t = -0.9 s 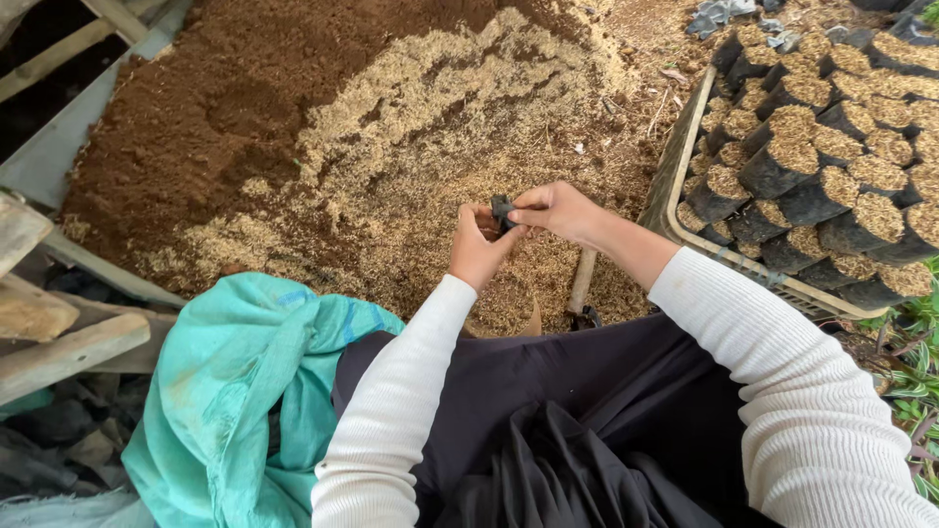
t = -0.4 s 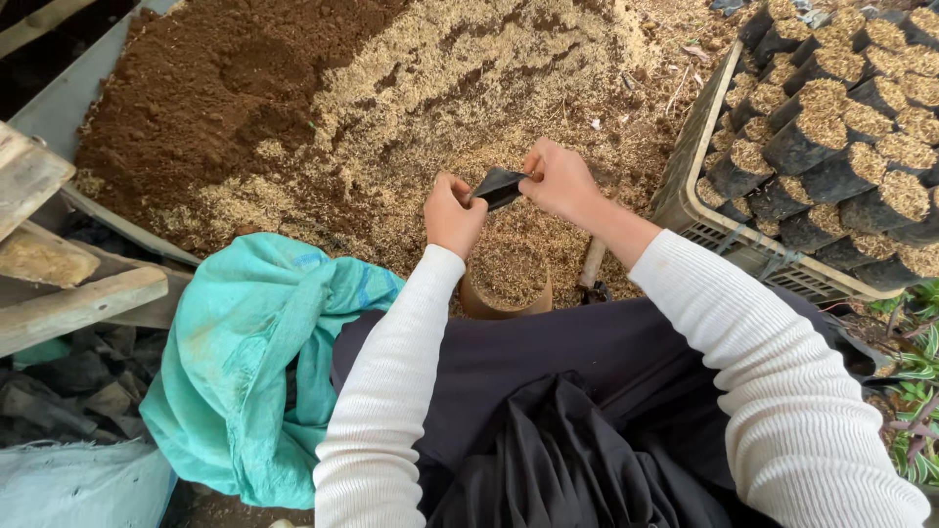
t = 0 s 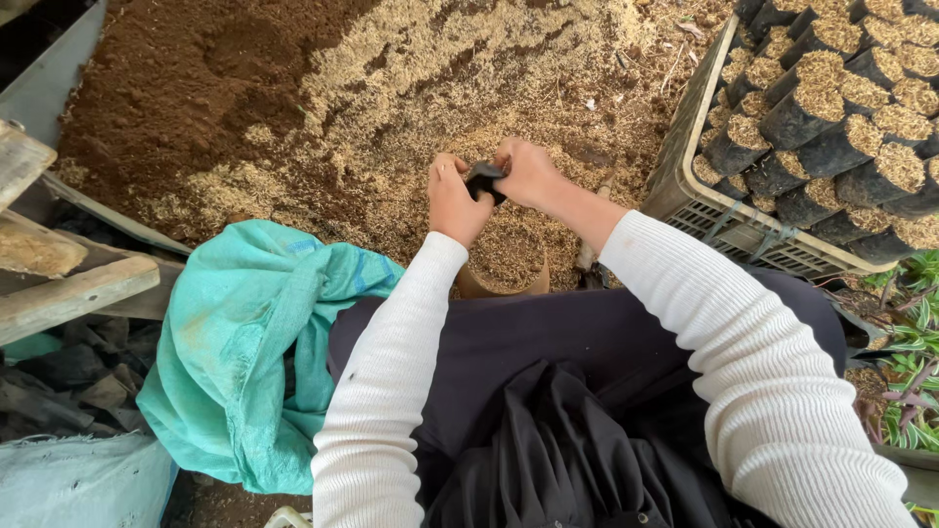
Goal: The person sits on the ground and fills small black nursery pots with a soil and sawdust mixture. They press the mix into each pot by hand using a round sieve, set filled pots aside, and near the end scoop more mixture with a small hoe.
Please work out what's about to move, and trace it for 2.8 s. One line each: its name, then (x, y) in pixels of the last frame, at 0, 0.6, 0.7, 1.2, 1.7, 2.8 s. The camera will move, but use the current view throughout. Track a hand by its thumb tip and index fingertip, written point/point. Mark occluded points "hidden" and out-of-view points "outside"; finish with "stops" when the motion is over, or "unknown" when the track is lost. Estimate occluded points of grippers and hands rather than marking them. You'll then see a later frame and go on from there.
small black plastic nursery pot: (484, 180) (500, 190) (504, 232) (537, 271) (552, 260) (510, 258)
small wooden-handled hoe: (588, 251) (588, 251) (588, 251) (604, 198) (535, 166) (534, 204)
left hand: (478, 190)/(460, 171) (480, 206)/(482, 192) (480, 223)/(480, 216) (523, 273)/(519, 255) (530, 267)/(532, 271) (498, 254)/(508, 250)
right hand: (497, 184)/(502, 169) (517, 177)/(520, 170) (549, 184)/(547, 183) (582, 222)/(595, 221) (537, 198)/(543, 167) (588, 245)/(566, 200)

